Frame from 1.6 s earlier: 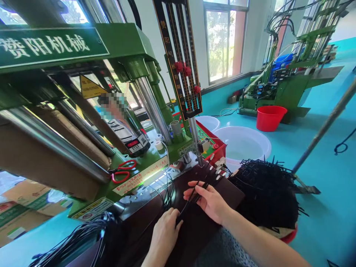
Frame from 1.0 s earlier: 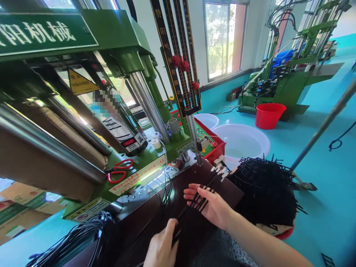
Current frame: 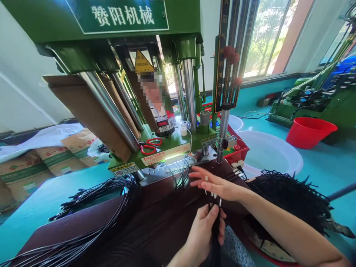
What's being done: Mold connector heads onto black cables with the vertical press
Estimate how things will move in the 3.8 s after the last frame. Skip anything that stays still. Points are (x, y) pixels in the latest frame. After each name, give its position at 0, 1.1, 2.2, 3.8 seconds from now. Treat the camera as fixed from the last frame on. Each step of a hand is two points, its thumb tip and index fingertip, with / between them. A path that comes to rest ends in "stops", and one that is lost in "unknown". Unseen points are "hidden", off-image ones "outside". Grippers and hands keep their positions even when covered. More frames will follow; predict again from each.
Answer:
black cable bundle with metal plugs: (214, 210) (194, 200) hidden (208, 206)
slotted metal fixture bar: hidden (197, 157) (209, 177) (208, 181)
left hand: (217, 204)/(224, 215) (198, 184)/(200, 191) unknown
right hand: (202, 183)/(191, 167) (201, 165)/(196, 164) (219, 189)/(214, 181) (219, 191)/(213, 183)

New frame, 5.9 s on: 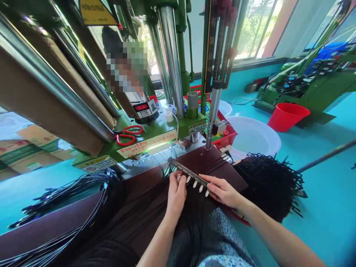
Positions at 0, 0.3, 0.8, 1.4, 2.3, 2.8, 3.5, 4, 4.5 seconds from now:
black cable bundle with metal plugs: (195, 199) (195, 199) (192, 198) (193, 194) (191, 196) (204, 178) (178, 169) stops
slotted metal fixture bar: (190, 174) (192, 172) (189, 173) (191, 172) (190, 178) (208, 164) (176, 158) (180, 157) (180, 159)
left hand: (184, 175)/(181, 179) (179, 174)/(182, 175) (184, 174)/(180, 182) (173, 172)/(174, 181) (176, 172)/(175, 179) (178, 171)/(181, 168) (163, 167)/(163, 161) (155, 160)/(155, 166) unknown
right hand: (207, 184)/(198, 175) (208, 182)/(200, 174) (206, 183)/(198, 176) (208, 182)/(199, 175) (206, 188)/(198, 177) (222, 172)/(216, 165) (190, 154)/(184, 155) (193, 154)/(187, 154) (191, 158)/(183, 158)

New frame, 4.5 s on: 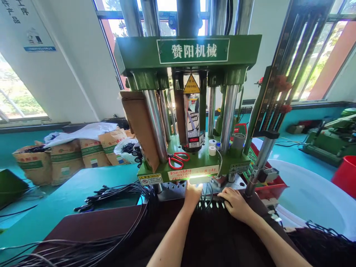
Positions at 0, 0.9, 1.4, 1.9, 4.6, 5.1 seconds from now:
black cable bundle with molded heads: (206, 193) (197, 189) (193, 188) (191, 186) outside (37, 190)
slotted metal fixture bar: hidden hidden hidden hidden (201, 173) (216, 186)
right hand: (227, 201)/(217, 197) (226, 199)/(217, 195) (197, 160)/(197, 157) unknown

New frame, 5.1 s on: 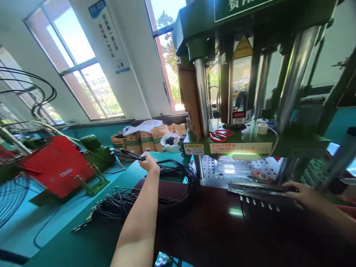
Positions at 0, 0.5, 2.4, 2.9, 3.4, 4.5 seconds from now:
black cable bundle with metal plugs: (256, 211) (256, 211) (240, 198) stops
slotted metal fixture bar: (256, 194) (256, 194) (246, 189) (238, 175) (236, 175) hidden
black cable bundle with molded heads: (136, 156) (165, 170) hidden hidden hidden hidden
slotted metal fixture bar: (259, 187) (252, 189) hidden hidden hidden hidden
left hand: (148, 153)/(149, 155) (169, 170)/(168, 172) (236, 171)/(236, 174) (222, 168)/(221, 163) (226, 164)/(224, 163) (234, 164)/(234, 165)
right hand: (282, 191)/(281, 187) (291, 204)/(278, 199) unknown

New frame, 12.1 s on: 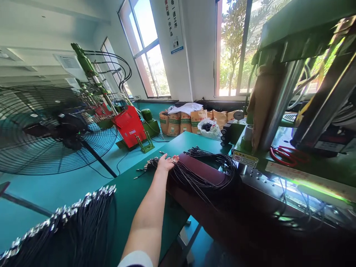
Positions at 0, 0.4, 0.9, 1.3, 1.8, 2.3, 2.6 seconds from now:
black cable bundle with metal plugs: hidden hidden (170, 176) (199, 128) outside outside outside
left hand: (168, 154)/(170, 153) (211, 215)/(210, 234) (167, 169)/(167, 169) unknown

